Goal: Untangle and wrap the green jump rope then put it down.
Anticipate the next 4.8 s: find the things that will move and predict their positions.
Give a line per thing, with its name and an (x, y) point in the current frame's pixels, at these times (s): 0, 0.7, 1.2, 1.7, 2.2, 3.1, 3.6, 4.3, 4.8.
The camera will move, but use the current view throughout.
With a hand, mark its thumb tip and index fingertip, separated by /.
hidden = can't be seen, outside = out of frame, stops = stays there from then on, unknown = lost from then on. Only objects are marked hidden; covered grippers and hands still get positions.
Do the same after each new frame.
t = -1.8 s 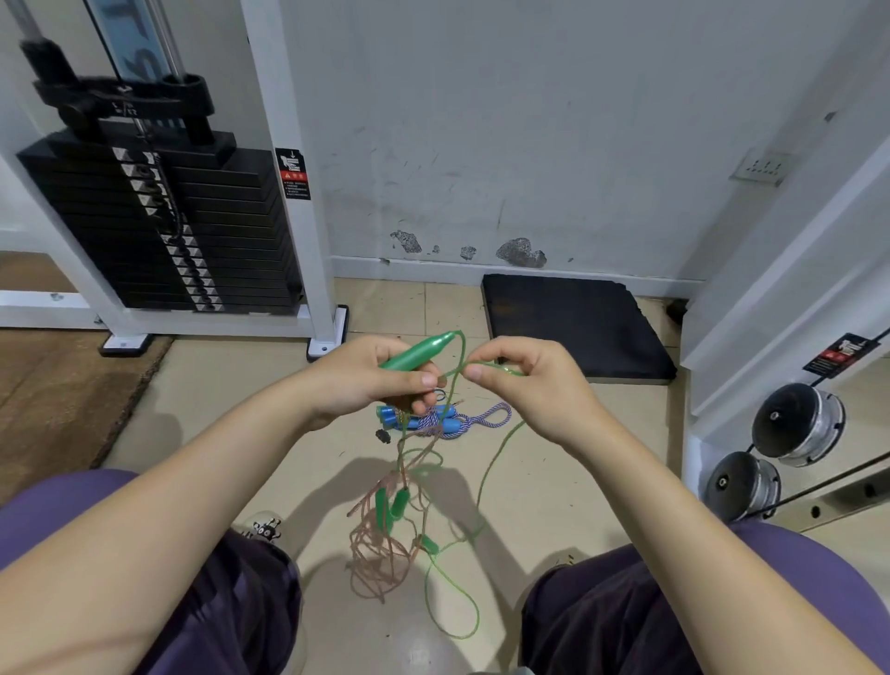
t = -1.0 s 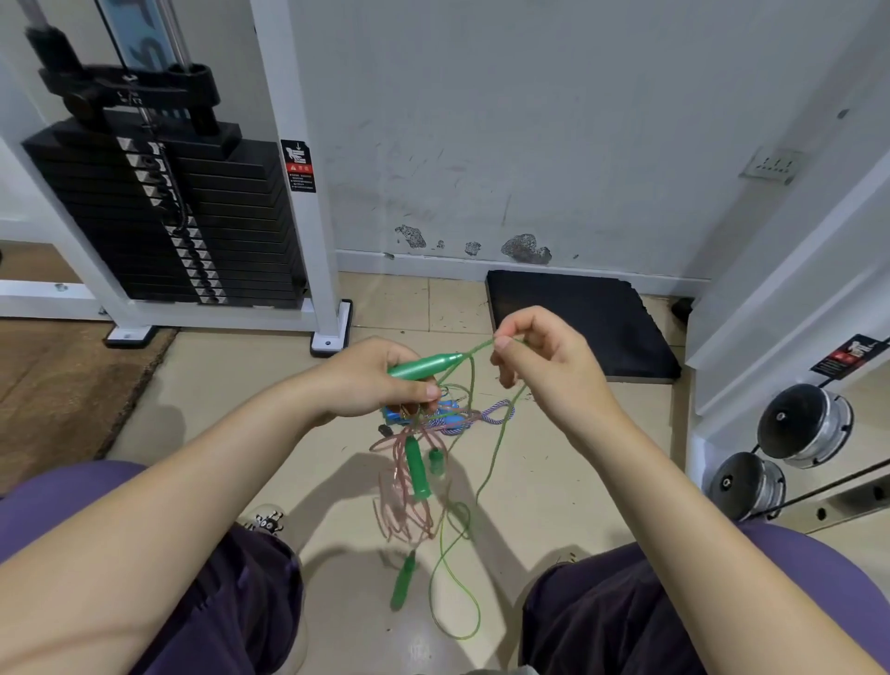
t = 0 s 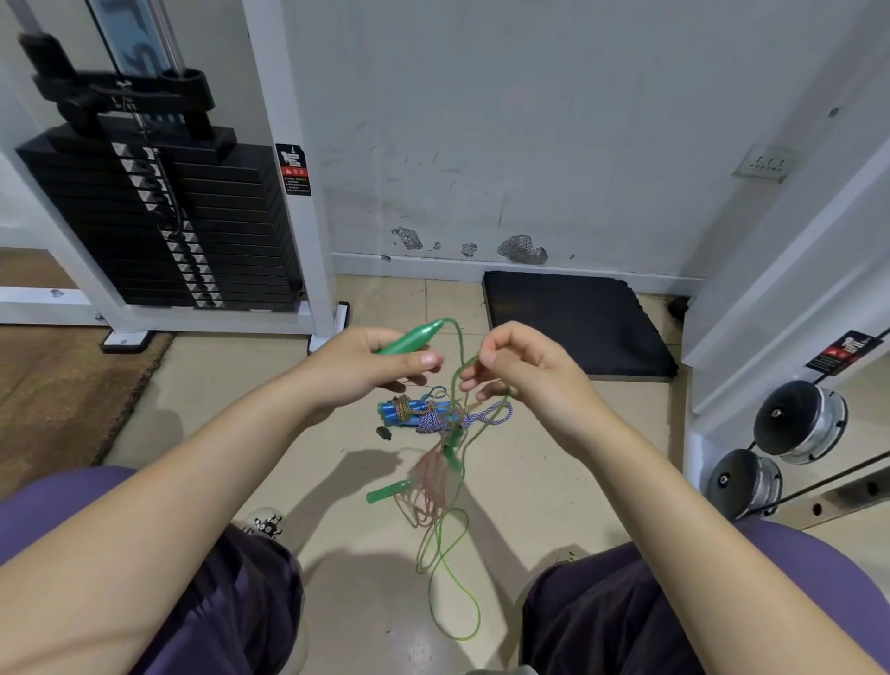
green jump rope: (416, 338) (427, 365) (428, 355) (421, 381) (427, 363) (414, 355) (433, 360) (443, 362) (450, 360)
red jump rope with green handles: (428, 484) (378, 498) (393, 502) (402, 472) (403, 478) (397, 489) (409, 450) (436, 501) (381, 534)
left hand: (439, 362)/(439, 362) (437, 389)/(434, 402) (441, 387)/(438, 392) (428, 411)/(425, 411) (437, 393)/(442, 386) (418, 388)/(427, 380) (445, 394)/(444, 380) (462, 380)/(459, 381) (455, 374)/(450, 383)
right hand: (483, 357)/(484, 361) (466, 367)/(474, 371) (440, 406)/(452, 385) (520, 322)/(518, 328) (501, 362)/(470, 354) (474, 354)/(475, 365) (480, 347)/(478, 359) (484, 342)/(482, 359) (529, 310)/(525, 329)

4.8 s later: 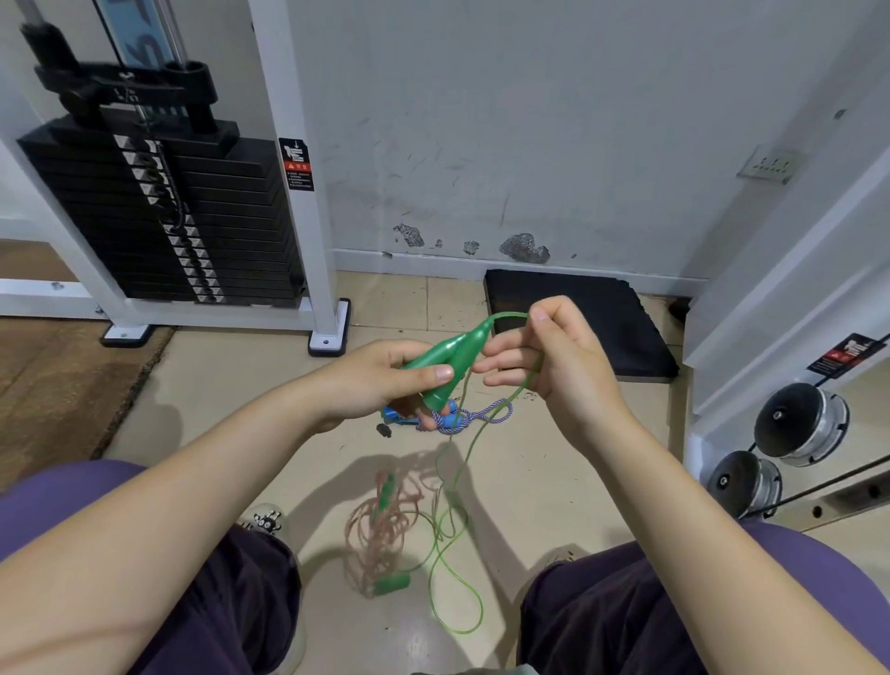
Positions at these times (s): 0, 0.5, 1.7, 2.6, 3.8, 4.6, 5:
green jump rope: (453, 358) (431, 363) (415, 307) (466, 392) (406, 295) (477, 404) (465, 333)
red jump rope with green handles: (382, 532) (398, 578) stops
left hand: (458, 372)/(452, 381) (460, 370)/(453, 380) (421, 314)/(414, 345) (465, 388)/(446, 418) (392, 296)/(378, 319) (469, 404)/(452, 415) (445, 338)/(438, 356)
right hand: (533, 309)/(529, 327) (489, 343)/(485, 343) (481, 372)/(490, 367) (462, 379)/(456, 374) (445, 383)/(450, 384) (463, 361)/(479, 371) (455, 371)/(455, 352)

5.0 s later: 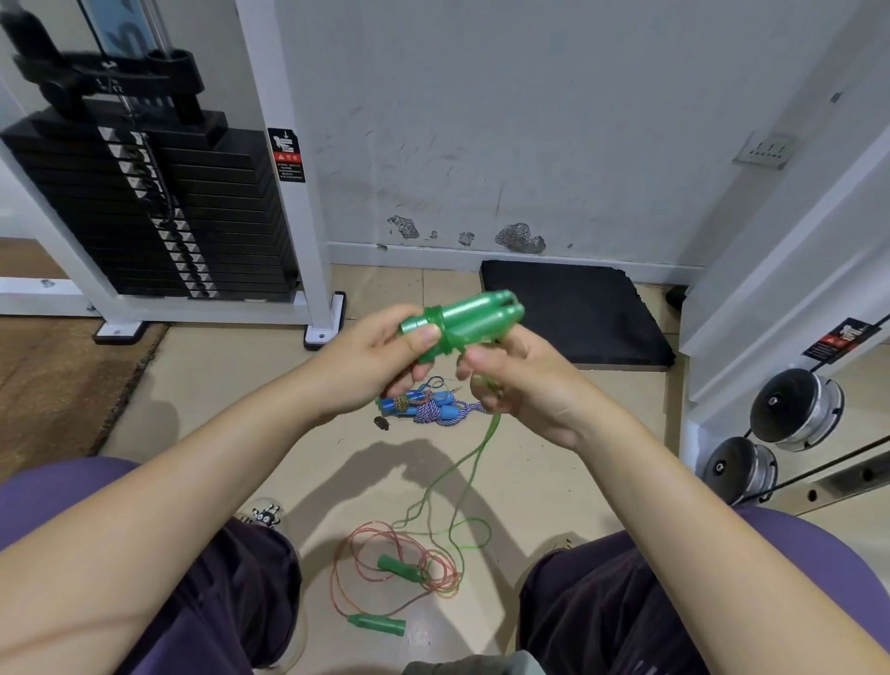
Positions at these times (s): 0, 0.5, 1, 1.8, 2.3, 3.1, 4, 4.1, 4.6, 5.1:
green jump rope: (459, 323) (471, 401) (464, 364) (430, 292) (448, 338) (450, 332) (430, 287) (430, 280) (456, 370) (468, 381)
left hand: (439, 328)/(432, 347) (457, 394)/(436, 405) (452, 366)/(439, 375) (409, 296)/(420, 317) (437, 341)/(425, 350) (438, 337)/(428, 349) (411, 289)/(423, 313) (408, 284)/(424, 307) (441, 368)/(429, 386) (453, 384)/(447, 386)
right hand: (449, 361)/(449, 343) (469, 326)/(479, 348) (471, 327)/(469, 348) (440, 357)/(417, 344) (459, 343)/(471, 327) (446, 345)/(455, 306) (451, 346)/(431, 356) (450, 347)/(432, 366) (463, 336)/(472, 361) (463, 345)/(475, 350)

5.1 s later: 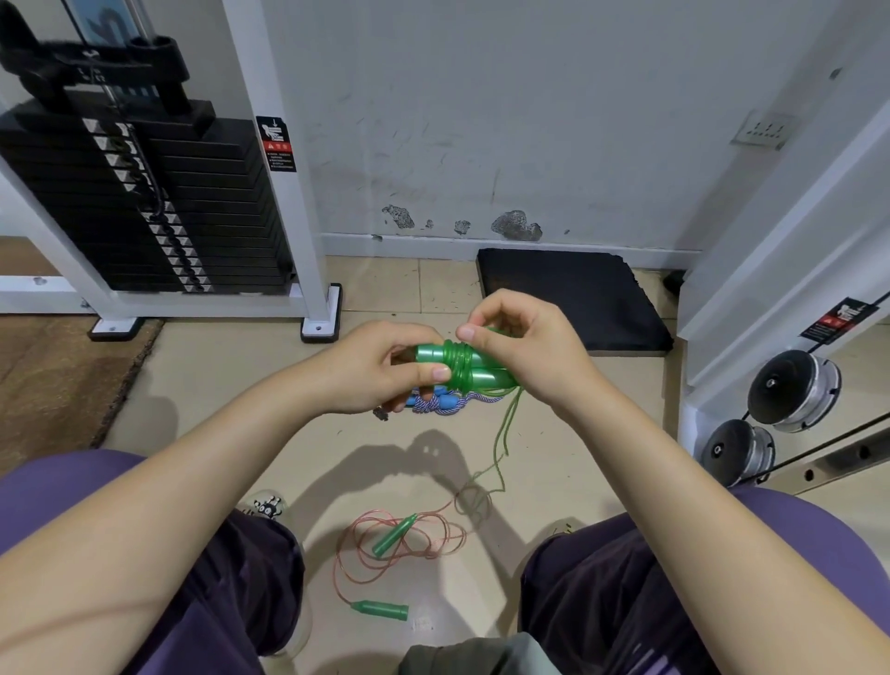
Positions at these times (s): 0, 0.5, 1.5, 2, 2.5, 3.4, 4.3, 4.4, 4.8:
green jump rope: (463, 367) (435, 277) (466, 348) (457, 357) (380, 262) (445, 368) (442, 314) (442, 310) (400, 268)
left hand: (448, 371)/(442, 373) (412, 287)/(424, 289) (450, 352)/(440, 357) (449, 356)/(433, 395) (386, 258)/(382, 306) (448, 379)/(418, 391) (437, 325)/(422, 349) (442, 320)/(422, 350) (394, 270)/(397, 308)
right hand: (457, 332)/(470, 336) (442, 335)/(433, 322) (470, 306)/(480, 327) (454, 328)/(467, 348) (449, 337)/(441, 347) (455, 319)/(463, 353) (457, 318)/(461, 337) (459, 310)/(462, 335) (460, 333)/(441, 334)

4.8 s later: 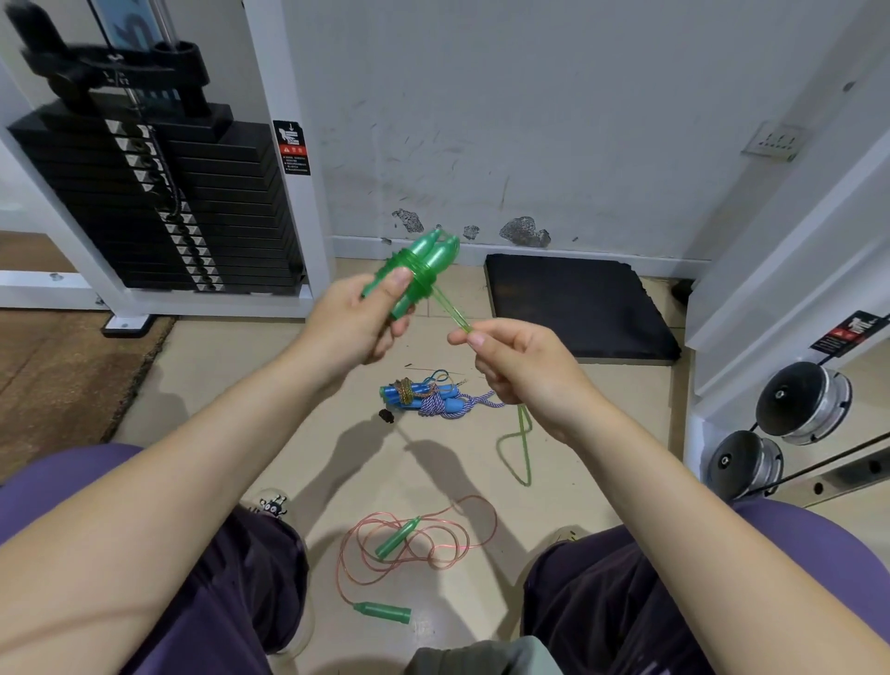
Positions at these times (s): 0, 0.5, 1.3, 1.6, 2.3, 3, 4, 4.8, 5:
green jump rope: (414, 271) (472, 383) (459, 376) (461, 369) (405, 284) (446, 390) (439, 354) (428, 353) (438, 361)
left hand: (408, 273)/(409, 311) (464, 389)/(436, 399) (479, 378)/(454, 390) (477, 376)/(459, 380) (406, 265)/(414, 261) (464, 389)/(466, 381) (454, 348)/(474, 322) (444, 344)/(444, 341) (459, 358)/(459, 352)
right hand: (471, 337)/(453, 338) (478, 323)/(487, 346) (461, 330)/(462, 348) (465, 327)/(476, 350) (455, 342)/(456, 368) (463, 351)/(471, 367) (476, 332)/(461, 342) (496, 338)/(482, 320) (497, 327)/(494, 321)

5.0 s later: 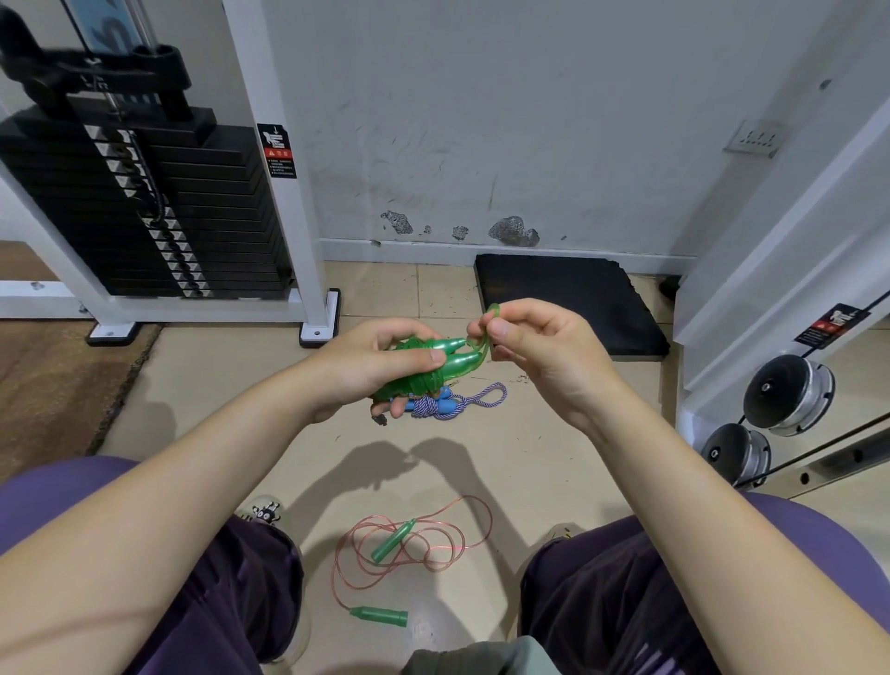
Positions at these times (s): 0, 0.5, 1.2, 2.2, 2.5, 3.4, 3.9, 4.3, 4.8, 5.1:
green jump rope: (428, 363) (430, 369) (429, 369) (430, 371) (427, 379) (422, 370) (418, 376) (409, 369) (415, 343) (426, 389)
left hand: (448, 360)/(449, 353) (448, 363)/(452, 358) (445, 367)/(456, 353) (445, 373)/(455, 357) (452, 377)/(451, 369) (437, 366)/(442, 357) (447, 371)/(423, 376) (433, 354)/(416, 373) (439, 331)/(414, 345) (433, 383)/(422, 387)
right hand: (486, 328)/(482, 322) (479, 339)/(509, 322) (483, 341)/(480, 331) (480, 367)/(469, 350) (453, 394)/(457, 369) (510, 329)/(516, 314) (473, 378)/(488, 381) (495, 338)/(529, 349) (496, 316)/(526, 329) (484, 368)/(503, 379)

